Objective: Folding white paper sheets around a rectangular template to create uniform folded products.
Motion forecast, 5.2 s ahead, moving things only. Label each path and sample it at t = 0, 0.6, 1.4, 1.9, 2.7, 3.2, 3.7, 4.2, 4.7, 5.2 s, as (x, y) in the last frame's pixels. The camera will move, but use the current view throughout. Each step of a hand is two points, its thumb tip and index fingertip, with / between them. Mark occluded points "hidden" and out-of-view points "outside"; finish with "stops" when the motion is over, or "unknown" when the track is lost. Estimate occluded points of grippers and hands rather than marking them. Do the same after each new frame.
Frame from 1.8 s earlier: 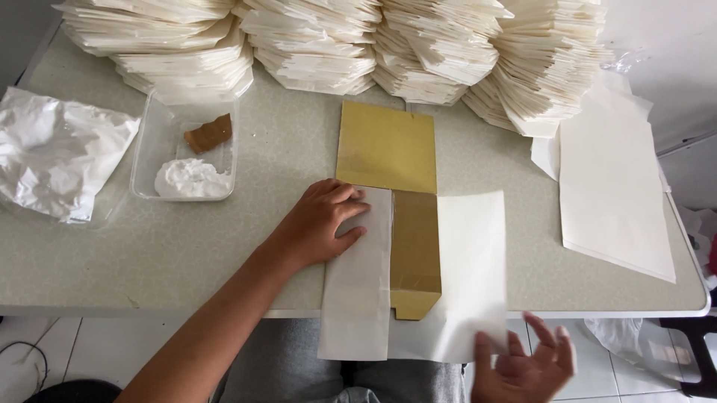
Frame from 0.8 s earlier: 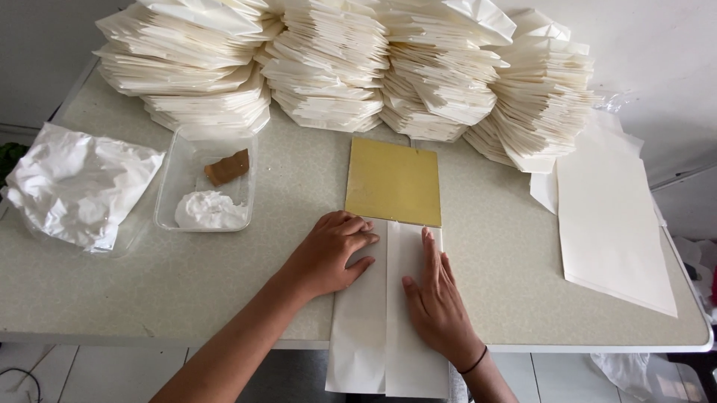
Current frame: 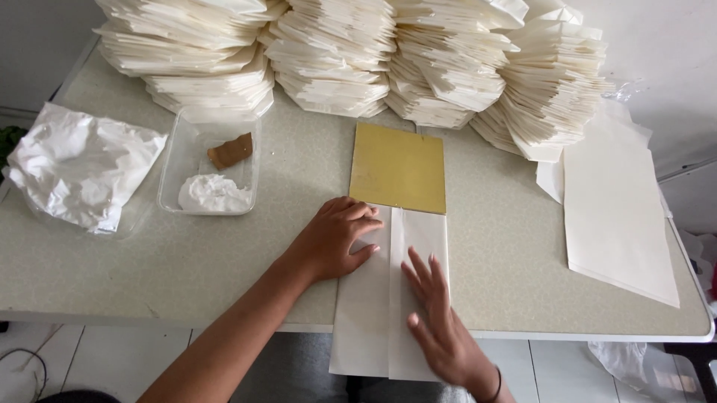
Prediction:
white paper sheet: (391, 291) (395, 288) (396, 281) (395, 277) (418, 289) (404, 285) (398, 279) (408, 273) (410, 270) (401, 272)
yellow cardboard template: (398, 191) (398, 191) (404, 190) (405, 190) (415, 203) (408, 201) (419, 194) stops
left hand: (377, 248)/(382, 224) (376, 250)/(381, 227) (373, 345)/(394, 316) (376, 330)/(387, 321) (370, 311)/(381, 308) (368, 293)/(378, 274) (380, 292)/(384, 261) (395, 266)/(389, 264) (396, 261)/(386, 273) (372, 296)/(386, 267)
right hand: (408, 316)/(431, 255) outside/(425, 375) (436, 364)/(443, 304) (442, 350)/(440, 288) outside/(427, 376) (346, 382)/(396, 328) (341, 366)/(383, 298) (359, 368)/(414, 297) (359, 367)/(413, 291) (353, 368)/(401, 294)

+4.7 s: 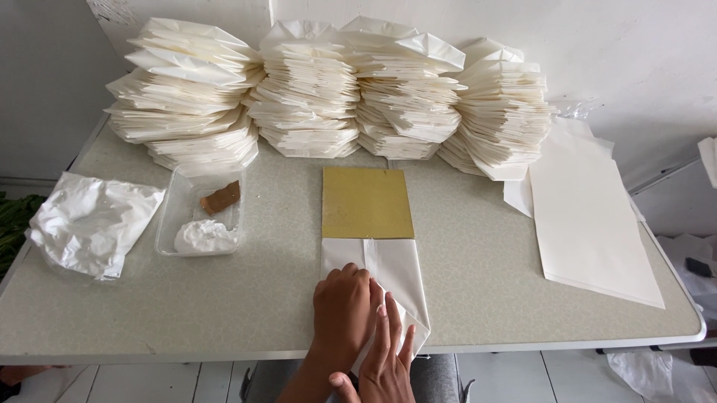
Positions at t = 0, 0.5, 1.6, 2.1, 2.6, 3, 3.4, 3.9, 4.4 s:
white paper sheet: (381, 289) (373, 292) (370, 298) (370, 298) (371, 297) (368, 298) (373, 298) stops
left hand: (372, 283)/(364, 296) (349, 317)/(361, 290) (361, 303)/(363, 273) (362, 295)/(367, 273) (351, 319)/(356, 280) (359, 317)/(361, 282) (366, 305)/(366, 271) stops
right hand: (332, 381)/(380, 306) (329, 385)/(373, 311) (378, 320)/(375, 276) (380, 315)/(381, 273) (382, 315)/(382, 274) (377, 313)/(378, 273) (380, 317)/(384, 278) (404, 358)/(419, 321) (390, 368)/(390, 364)

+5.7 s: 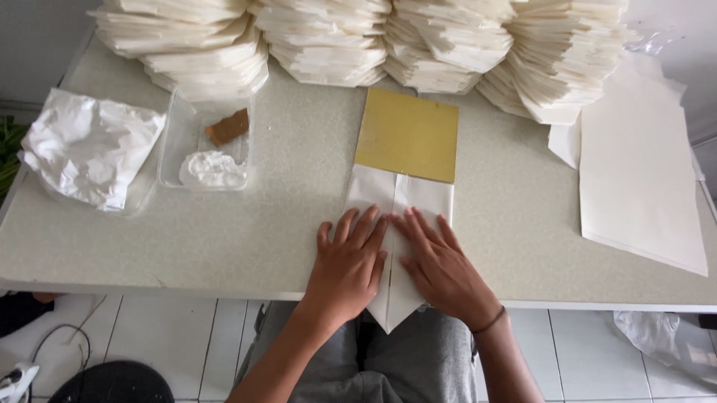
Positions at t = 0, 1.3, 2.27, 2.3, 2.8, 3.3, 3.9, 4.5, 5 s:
white paper sheet: (392, 244) (392, 243) (393, 237) (393, 237) (388, 236) (387, 232) (389, 228) stops
left hand: (382, 252)/(386, 220) (395, 340)/(411, 334) (374, 307)/(375, 306) (374, 305)/(375, 305) (376, 280)/(371, 287) (377, 276)/(369, 275) (376, 266)/(373, 246) (380, 263)/(372, 248) (379, 265)/(370, 236)
right hand: (401, 257)/(407, 207) (404, 249)/(403, 205) (404, 311)/(407, 292) (404, 313)/(407, 294) (399, 288)/(424, 248) (388, 278)/(410, 240) (385, 261)/(418, 187) (397, 233)/(419, 190) (390, 224)/(399, 184)

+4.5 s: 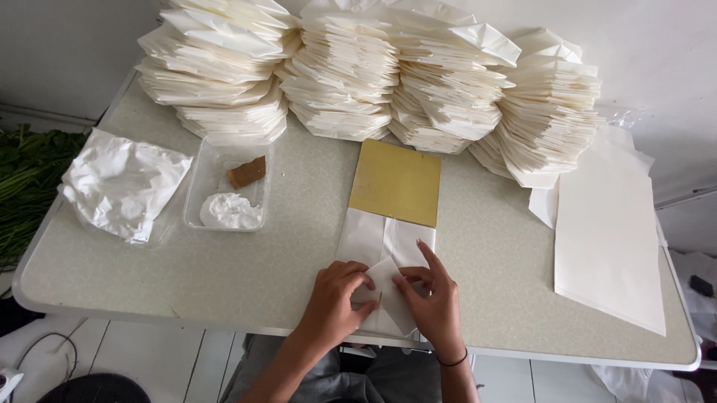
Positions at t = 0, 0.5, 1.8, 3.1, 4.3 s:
left hand: (376, 305)/(370, 291) (376, 307)/(369, 280) (365, 284)/(369, 281) (370, 276)/(369, 270) (369, 302)/(375, 283)
right hand: (394, 280)/(415, 242) (388, 272)/(398, 236) (392, 302)/(387, 292) (387, 266)/(396, 234) (399, 315)/(401, 282)

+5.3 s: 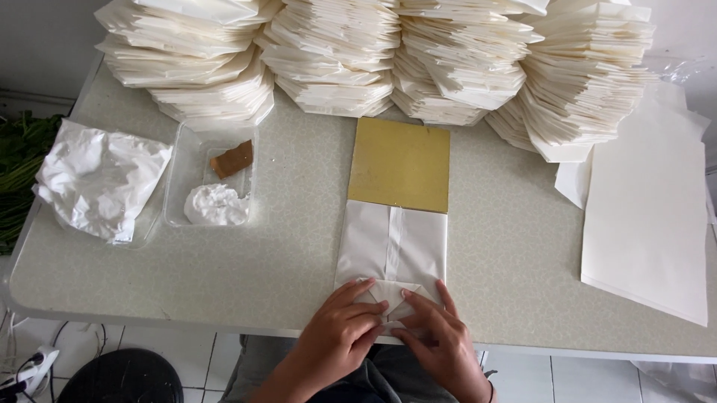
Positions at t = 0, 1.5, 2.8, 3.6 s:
yellow cardboard template: (399, 187) (399, 187) (397, 188) (413, 203)
left hand: (383, 327)/(384, 323) (383, 307)/(385, 299) (340, 311)/(344, 301) (342, 325)/(350, 315)
right hand: (394, 331)/(404, 296) (388, 306)/(401, 257) (382, 337)/(390, 315) (365, 361)/(371, 342)

